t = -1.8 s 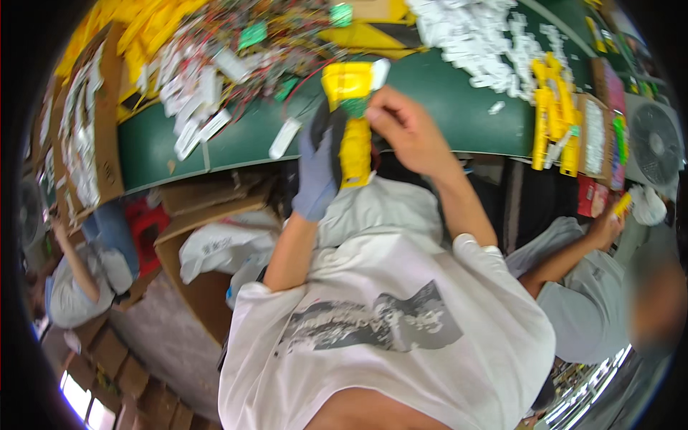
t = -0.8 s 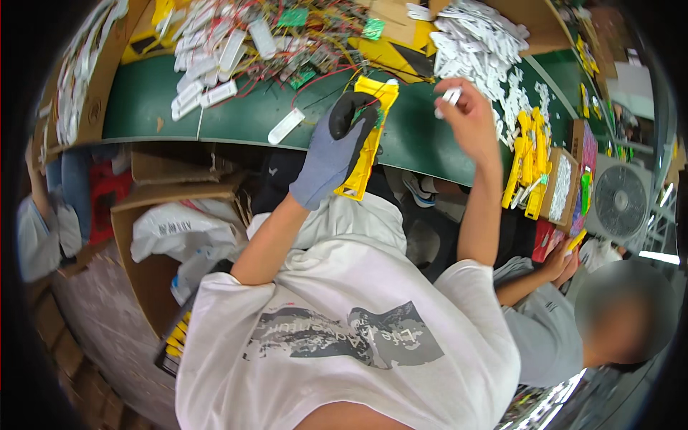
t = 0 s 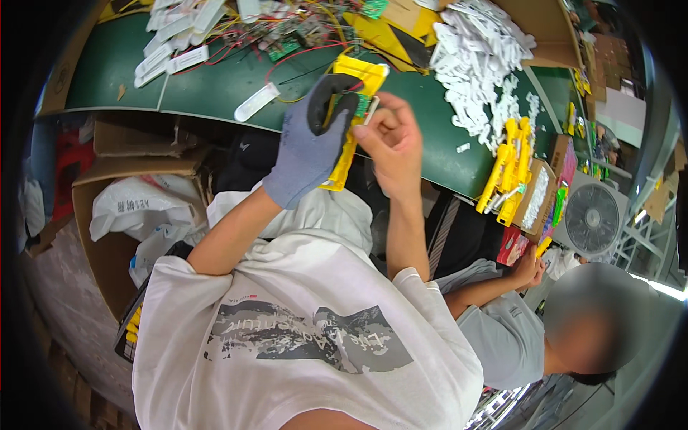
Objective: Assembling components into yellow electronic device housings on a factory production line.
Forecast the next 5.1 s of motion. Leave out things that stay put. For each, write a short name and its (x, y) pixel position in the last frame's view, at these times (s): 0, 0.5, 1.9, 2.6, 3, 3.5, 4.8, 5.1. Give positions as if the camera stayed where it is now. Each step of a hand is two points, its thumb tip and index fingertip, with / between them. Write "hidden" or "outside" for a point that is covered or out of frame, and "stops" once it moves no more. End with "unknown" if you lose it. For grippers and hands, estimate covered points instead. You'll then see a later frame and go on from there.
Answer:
yellow plastic housing: (350, 127) (350, 124) (346, 122) (348, 118) (106, 263) hidden hidden hidden
green circuit board with wires: (374, 8) (374, 8) (374, 8) (374, 8) (374, 8) (374, 8) (439, 37) (368, 74)
left hand: (350, 108)/(351, 90) (350, 110)/(353, 92) (349, 109)/(351, 92) (347, 122)/(356, 98) (93, 260)/(58, 264) (154, 342)/(152, 342) (346, 90)/(348, 46) (334, 84)/(333, 41)
right hand: (353, 130)/(371, 98) (357, 134)/(369, 104) (357, 124)/(366, 95) (363, 128)/(368, 107) (248, 153)/(235, 105) (352, 48)/(365, 26) (458, 53)/(456, 46) (381, 85)/(392, 72)

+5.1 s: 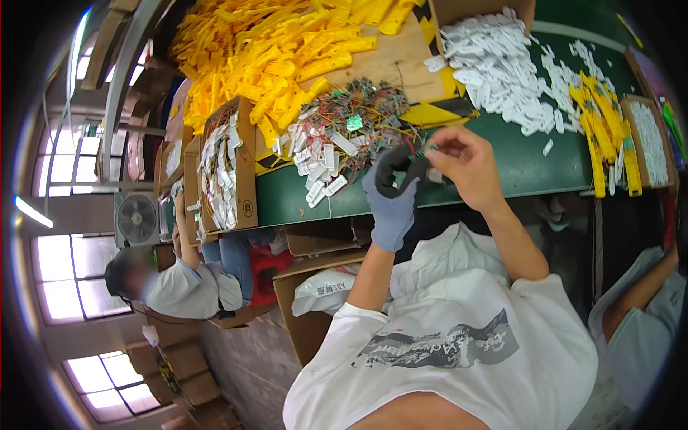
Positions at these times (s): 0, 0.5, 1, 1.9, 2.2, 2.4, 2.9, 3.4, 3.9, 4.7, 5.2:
green circuit board with wires: (427, 153) (460, 185) (464, 195) (454, 223) (472, 160) (469, 166) (469, 162) (473, 166) (454, 164) stops
yellow plastic housing: hidden hidden hidden (411, 167) (470, 177) (467, 182) (466, 179) (469, 180) (457, 183) (469, 182) (466, 179)
small white plastic piece: hidden hidden hidden hidden hidden hidden hidden hidden hidden (486, 95) (487, 174)
left hand: (414, 169)/(397, 147) (451, 199)/(447, 180) (273, 112)/(263, 94) (392, 154)/(402, 141) (455, 155)/(466, 148) (451, 161)/(462, 153) (450, 159)/(462, 152) (462, 169)/(469, 161) (447, 173)/(450, 161) (464, 160)/(457, 149) (462, 161)/(457, 152)
right hand: (429, 157)/(432, 145) (467, 183)/(466, 177) (466, 193)/(466, 186) (462, 216)/(463, 209) (486, 160)/(484, 153) (482, 168)/(480, 160) (484, 160)/(482, 154) (483, 167)/(483, 164) (466, 167)/(470, 168) (487, 100)/(495, 96) (486, 167)/(486, 174)

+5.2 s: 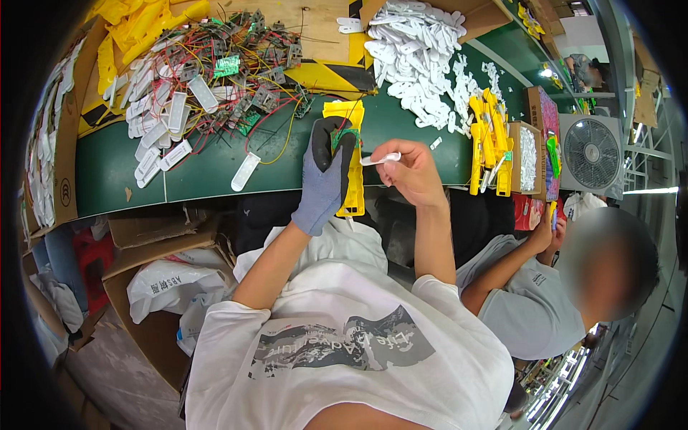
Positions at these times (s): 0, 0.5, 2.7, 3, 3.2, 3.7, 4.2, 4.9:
yellow plastic housing: (349, 159) (331, 167) (223, 424) hidden hidden hidden hidden hidden
small white plastic piece: (380, 159) (345, 148) hidden hidden hidden hidden hidden hidden
left hand: (351, 137)/(344, 126) (329, 153)/(320, 138) (221, 424)/outside (167, 391)/(158, 390) (119, 163)/(103, 145) outside outside unknown
right hand: (381, 152)/(377, 159) (340, 163)/(342, 140) (228, 242)/(205, 237) (247, 237)/(230, 229) (262, 233)/(254, 226) (376, 236)/(379, 237) (426, 157)/(430, 162) (536, 151)/(528, 147)

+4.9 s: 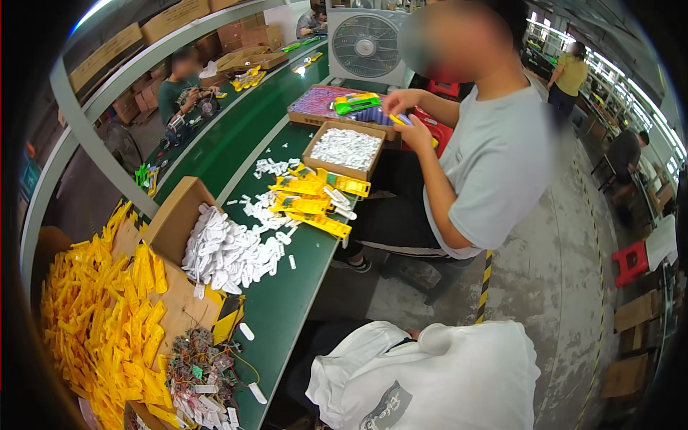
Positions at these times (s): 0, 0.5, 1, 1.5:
left hand: (138, 360)/(122, 334) (201, 425)/(179, 401) outside/(232, 418) (292, 424)/(275, 408)
right hand: (328, 145)/(332, 144) (298, 75)/(299, 78) (313, 180)/(311, 174) (411, 293)/(402, 288)

